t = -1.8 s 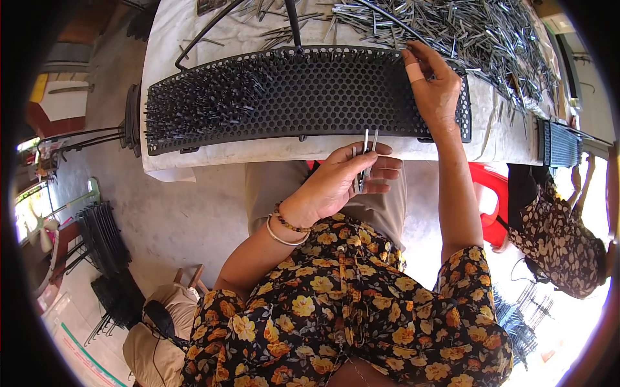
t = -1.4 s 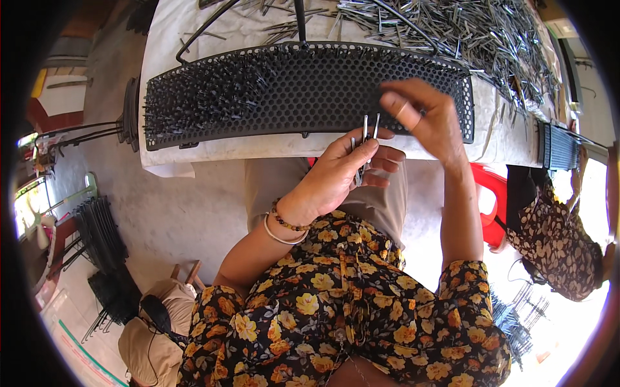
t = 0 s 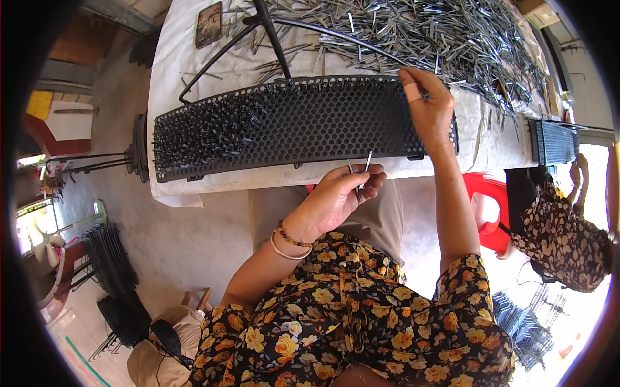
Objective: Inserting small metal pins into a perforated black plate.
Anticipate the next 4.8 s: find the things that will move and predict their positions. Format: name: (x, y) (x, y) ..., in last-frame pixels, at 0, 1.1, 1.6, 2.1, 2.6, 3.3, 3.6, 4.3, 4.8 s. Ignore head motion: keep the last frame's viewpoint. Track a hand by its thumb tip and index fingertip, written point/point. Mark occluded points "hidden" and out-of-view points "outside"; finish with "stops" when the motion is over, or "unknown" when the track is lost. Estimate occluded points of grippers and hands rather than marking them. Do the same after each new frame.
small bunch of a few metal pins: (361, 174) (392, 127) hidden hidden hidden hidden hidden hidden hidden
left hand: (366, 174)/(379, 169) (373, 178)/(385, 176) (305, 201)/(315, 194) (279, 217)/(273, 205) (279, 226)/(271, 218) (275, 211)/(272, 207) (270, 213)/(266, 211) (274, 216)/(269, 213) (273, 250)/(269, 246)
right hand: (405, 73)/(407, 68) (401, 112)/(399, 106) (412, 73)/(411, 68) (404, 78)/(404, 72) (398, 83)/(402, 73) (404, 213)/(409, 203) (395, 214)/(406, 215) (384, 235)/(389, 235) (385, 209)/(393, 205)

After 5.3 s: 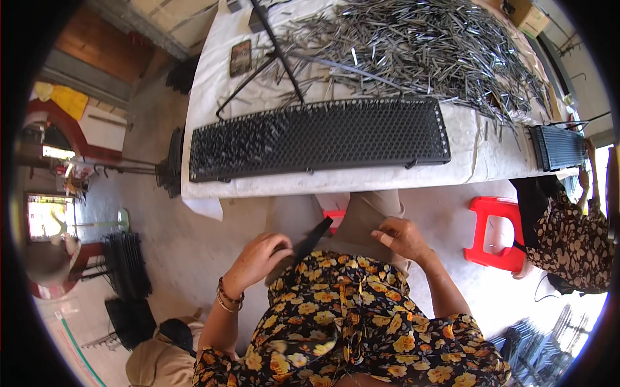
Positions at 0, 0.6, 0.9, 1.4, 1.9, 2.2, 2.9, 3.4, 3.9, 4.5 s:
large handful of metal pins: hidden hidden hidden hidden hidden hidden (398, 46) (405, 45) (445, 33) (454, 39)
left hand: (288, 253)/(285, 247) (421, 69)/(413, 53) (433, 78)/(416, 54) (429, 75)/(420, 58) (431, 77)/(425, 62) (431, 76)/(423, 63) (400, 27)/(399, 28) (395, 17)/(399, 24) (457, 23)/(450, 22) (477, 55)/(464, 25)
right hand: (376, 234)/(383, 233) (354, 206)/(355, 193) (357, 202)/(357, 192) (357, 203)/(356, 194) (356, 203)/(356, 191) (358, 203)/(356, 192) (362, 207)/(361, 197) (455, 178)/(456, 175) (473, 46)/(457, 34) (468, 48)/(459, 38)

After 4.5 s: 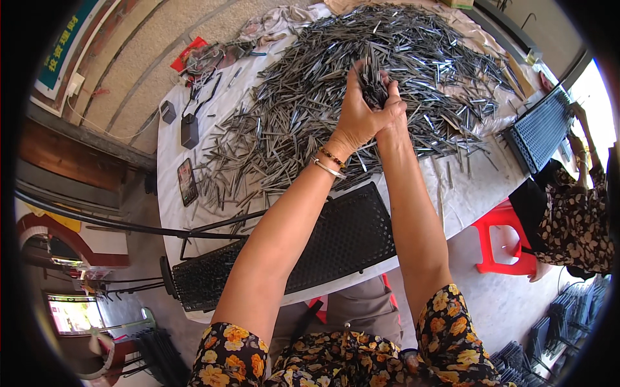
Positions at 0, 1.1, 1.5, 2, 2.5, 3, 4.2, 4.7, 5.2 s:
large handful of metal pins: (373, 85) (351, 93) (346, 104) (344, 100) (373, 106) (365, 106) (309, 287) (291, 305) (281, 307)
single metal pin: hidden hidden hidden hidden hidden hidden hidden (285, 287) (257, 254)
left hand: (401, 102)/(375, 64) (364, 85)/(350, 74) (343, 86)/(340, 84) (366, 95)/(353, 79) (393, 108)/(380, 85) (364, 93)/(369, 93) (316, 291)/(316, 277) (304, 310)/(309, 310) (285, 306)/(295, 303)
right hand: (397, 79)/(382, 74) (373, 87)/(359, 81) (376, 76)/(347, 74) (376, 87)/(366, 74) (386, 100)/(374, 89) (395, 93)/(375, 88) (341, 261)/(316, 253) (281, 276)/(283, 263) (256, 243)/(255, 234)

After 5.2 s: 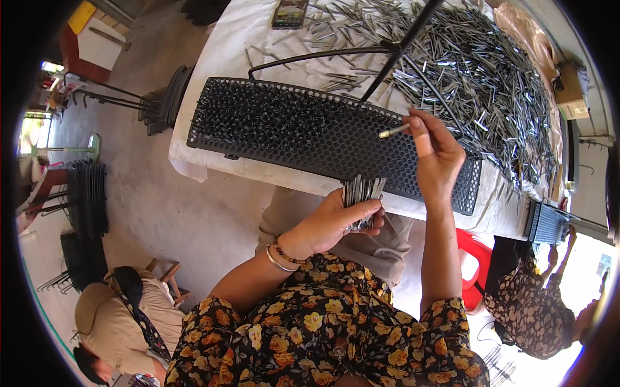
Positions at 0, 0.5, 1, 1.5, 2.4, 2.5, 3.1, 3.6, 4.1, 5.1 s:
left hand: (376, 203)/(381, 205) (369, 204)/(375, 203) (380, 204)/(384, 201) (374, 198)/(379, 194) (389, 213)/(391, 205) (389, 215)/(391, 205) (387, 203)/(391, 201) (386, 208)/(387, 204) (380, 199)/(385, 193) (386, 206)/(389, 199)
right hand: (411, 122)/(409, 112) (361, 105)/(361, 94) (383, 130)/(384, 118) (385, 178)/(383, 173) (363, 117)/(363, 107) (381, 121)/(386, 112) (382, 111)/(386, 102) (366, 114)/(371, 107) (383, 170)/(384, 165) (377, 123)/(378, 112)

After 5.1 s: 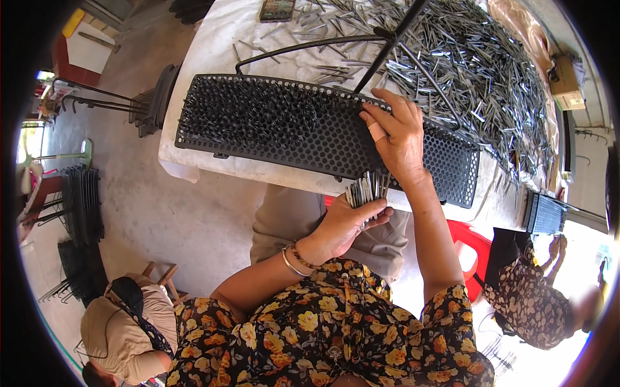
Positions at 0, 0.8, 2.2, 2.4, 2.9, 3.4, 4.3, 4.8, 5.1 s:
large handful of metal pins: (366, 193) (366, 193) (366, 190) (365, 187) (370, 191) (366, 191) (373, 195) (353, 185) (318, 181)
left hand: (382, 202)/(386, 195) (382, 201)/(386, 198) (381, 198)/(385, 196) (381, 192)/(387, 189) (383, 200)/(387, 199) (381, 197)/(388, 193) (386, 204)/(390, 201) (371, 192)/(377, 185) (335, 188)/(340, 182)
right hand: (371, 116)/(372, 104) (382, 109)/(386, 102) (389, 148)/(392, 141) (386, 176)/(384, 173) (400, 112)/(405, 105) (390, 174)/(391, 170) (403, 118)/(408, 110) (378, 164)/(376, 156) (374, 101)/(375, 91)

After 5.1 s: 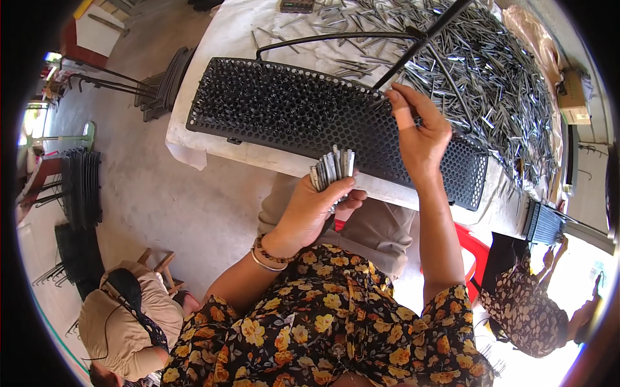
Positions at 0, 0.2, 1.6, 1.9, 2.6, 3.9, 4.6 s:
left hand: (350, 181)/(355, 175) (337, 178)/(340, 175) (344, 179)/(350, 178) (343, 177)/(349, 179) (345, 181)/(350, 174) stops
right hand: (395, 97)/(396, 88) (377, 94)/(381, 86) (391, 96)/(396, 90) (378, 104)/(382, 96) (362, 136)/(365, 124) (357, 158)/(356, 152) (383, 109)/(388, 100)

